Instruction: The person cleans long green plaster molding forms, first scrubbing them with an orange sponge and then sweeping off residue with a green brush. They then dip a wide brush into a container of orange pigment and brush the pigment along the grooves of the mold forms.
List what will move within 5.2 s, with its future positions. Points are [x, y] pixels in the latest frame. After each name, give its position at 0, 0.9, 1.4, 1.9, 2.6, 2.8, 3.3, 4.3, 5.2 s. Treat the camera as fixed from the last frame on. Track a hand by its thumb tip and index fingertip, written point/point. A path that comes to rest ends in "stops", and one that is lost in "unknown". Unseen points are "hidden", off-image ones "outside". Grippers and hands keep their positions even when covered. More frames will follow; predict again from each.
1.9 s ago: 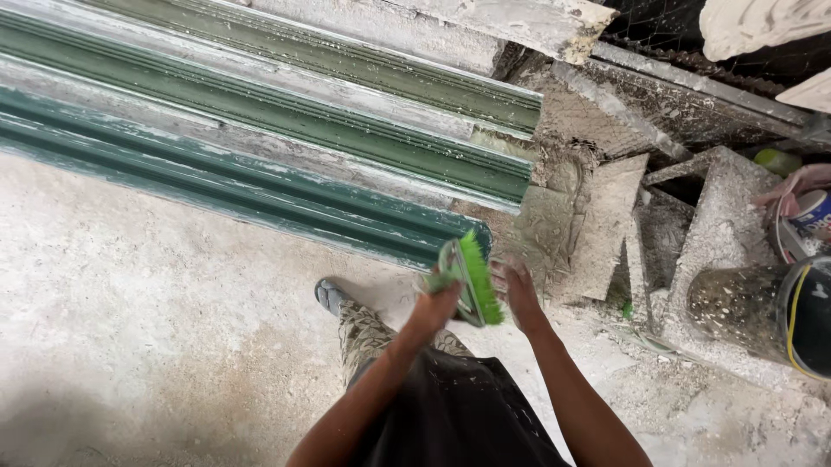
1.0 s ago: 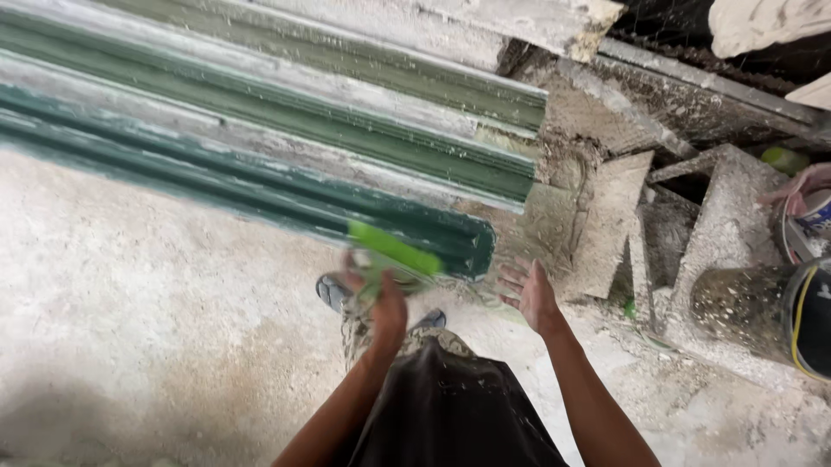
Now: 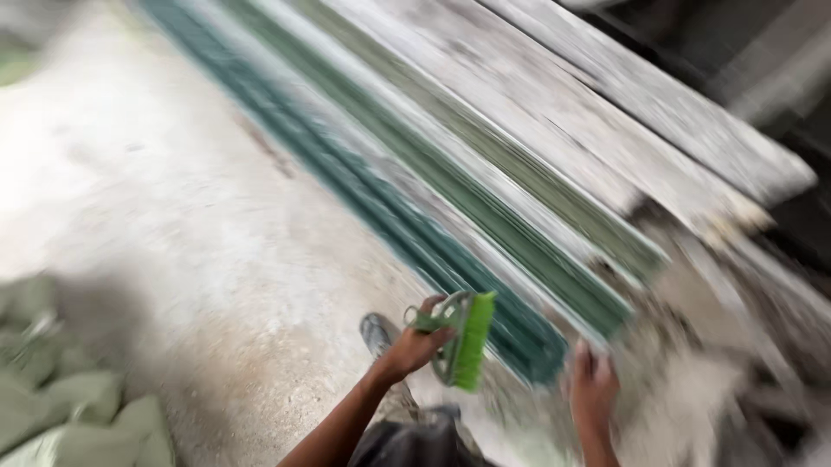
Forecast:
green hand brush with dustpan: [462, 337] [343, 284] [418, 178] [455, 163] [471, 162] [315, 36] [448, 122] [497, 135] [639, 221]
left hand: [451, 331]/[449, 300] [339, 274]/[319, 245] [439, 192]/[433, 170] [459, 162]/[461, 125] [455, 167]/[464, 135] [332, 47]/[316, 18] [430, 126]/[440, 102] [498, 137]/[498, 111] [639, 214]/[645, 188]
right hand: [577, 346]/[576, 350] [425, 307]/[430, 317] [594, 346]/[594, 343] [641, 384]/[664, 392] [564, 275]/[576, 279] [535, 258]/[550, 261] [524, 221]/[549, 220] [509, 235]/[534, 232] [687, 290]/[686, 293]

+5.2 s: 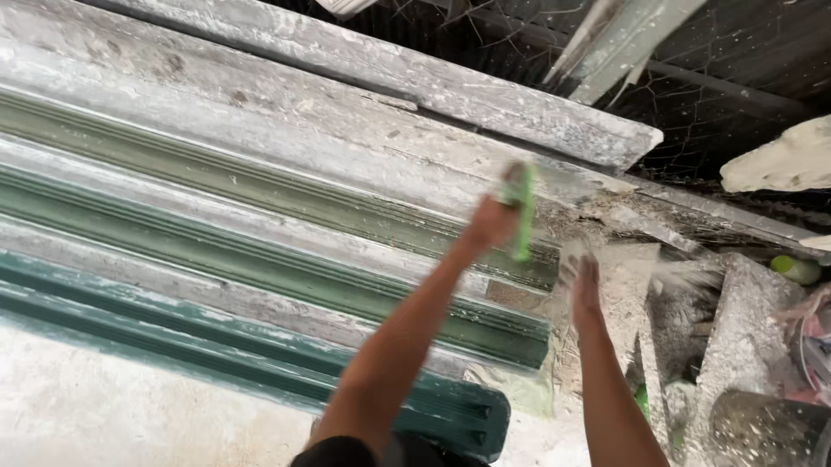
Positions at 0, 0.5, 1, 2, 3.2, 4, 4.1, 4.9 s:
green hand brush with dustpan: [519, 205] [568, 276] [349, 223] [505, 332] outside outside outside outside
left hand: [516, 200]/[512, 165] [571, 263]/[566, 231] [347, 219]/[330, 196] [479, 345]/[478, 306] outside outside outside outside
right hand: [586, 252]/[586, 245] [584, 253]/[579, 254] [581, 319]/[561, 321] [606, 345]/[601, 337] [302, 368]/[283, 362] outside outside outside

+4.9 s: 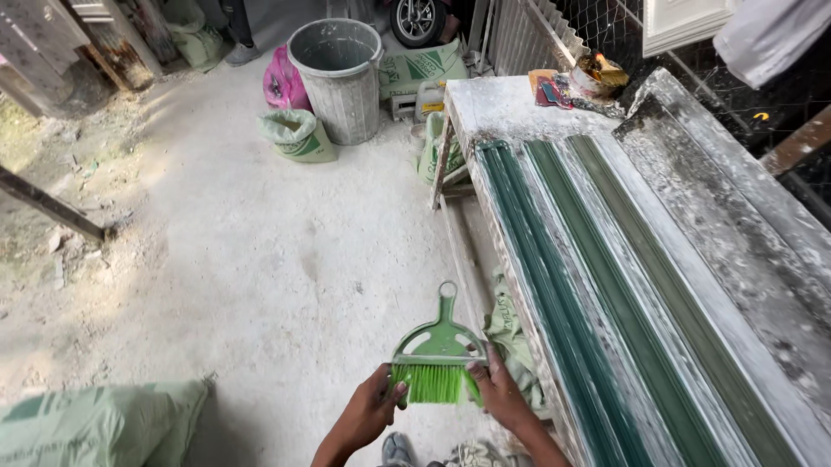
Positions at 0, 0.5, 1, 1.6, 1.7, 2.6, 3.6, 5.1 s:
green hand brush with dustpan: [439, 355] [466, 243] [694, 168] outside outside hidden hidden hidden
wide wooden paintbrush with red and black tip: [602, 71] [602, 71] [602, 71] [602, 71] [602, 71] [602, 71] [620, 81] [589, 71]
left hand: [404, 385]/[404, 383] [432, 256]/[429, 263] [538, 220]/[542, 208] [582, 222]/[589, 210] [570, 218]/[577, 206] [519, 160]/[524, 160] [631, 86]/[623, 95] [582, 68]/[589, 74]
right hand: [470, 363]/[477, 346] [484, 252]/[491, 241] [726, 194]/[740, 185] outside outside [529, 201]/[526, 205] [528, 221]/[526, 223] [550, 213]/[547, 219]

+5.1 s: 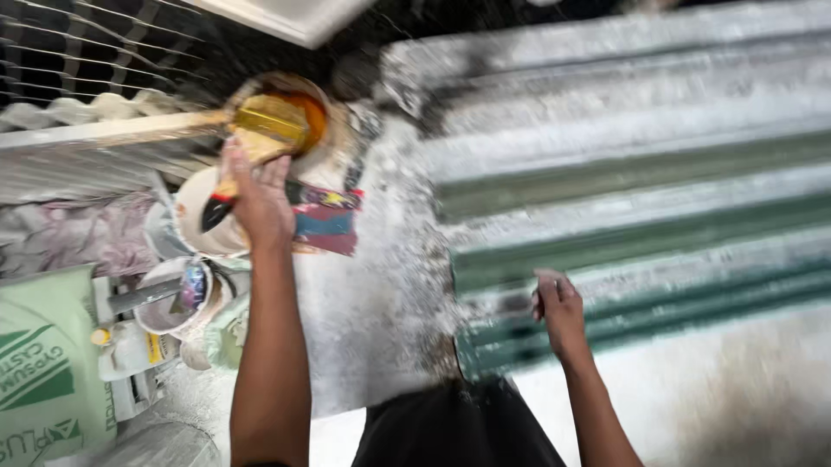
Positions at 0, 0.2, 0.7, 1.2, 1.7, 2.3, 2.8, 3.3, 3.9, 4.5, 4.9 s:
wide wooden paintbrush with red and black tip: [253, 150] [335, 201] [622, 282] outside outside outside outside outside outside outside outside
left hand: [233, 159]/[233, 139] [316, 207]/[310, 189] [577, 304]/[604, 299] [783, 275]/[828, 270] outside outside outside outside outside outside outside
right hand: [544, 280]/[535, 279] [577, 309]/[567, 303] [613, 367]/[604, 359] [708, 375]/[694, 364] outside outside outside outside outside outside outside

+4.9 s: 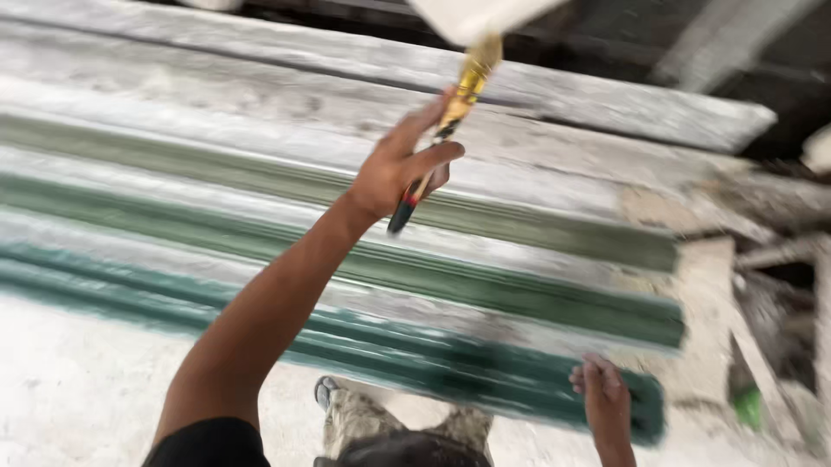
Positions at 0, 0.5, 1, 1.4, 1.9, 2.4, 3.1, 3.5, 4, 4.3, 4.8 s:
wide wooden paintbrush with red and black tip: [451, 119] [107, 67] outside outside outside outside outside outside [14, 215] [119, 228] [267, 256]
left hand: [440, 164]/[452, 149] [119, 111]/[109, 95] outside outside outside outside outside outside outside/[17, 214] [104, 239]/[121, 228] [256, 272]/[271, 253]
right hand: [591, 364]/[584, 357] [306, 297]/[309, 289] [197, 252]/[205, 249] [119, 240]/[134, 238] outside outside outside outside outside outside/[23, 383] [134, 451]/[155, 441]

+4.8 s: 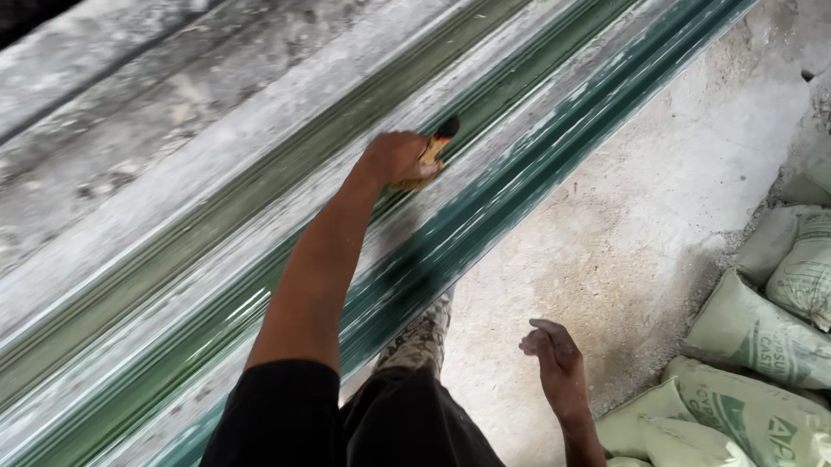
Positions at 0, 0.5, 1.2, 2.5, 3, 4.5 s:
wide wooden paintbrush with red and black tip: [425, 158] [542, 70] outside [550, 23] [370, 163] outside
left hand: [436, 173]/[419, 159] [553, 79]/[537, 71] outside [554, 20]/[545, 9] [372, 165]/[361, 149] outside
right hand: [538, 333]/[531, 323] [642, 190]/[629, 185] [734, 50]/[719, 53] [664, 37]/[647, 40] [488, 154]/[476, 158] [174, 427]/[176, 414]

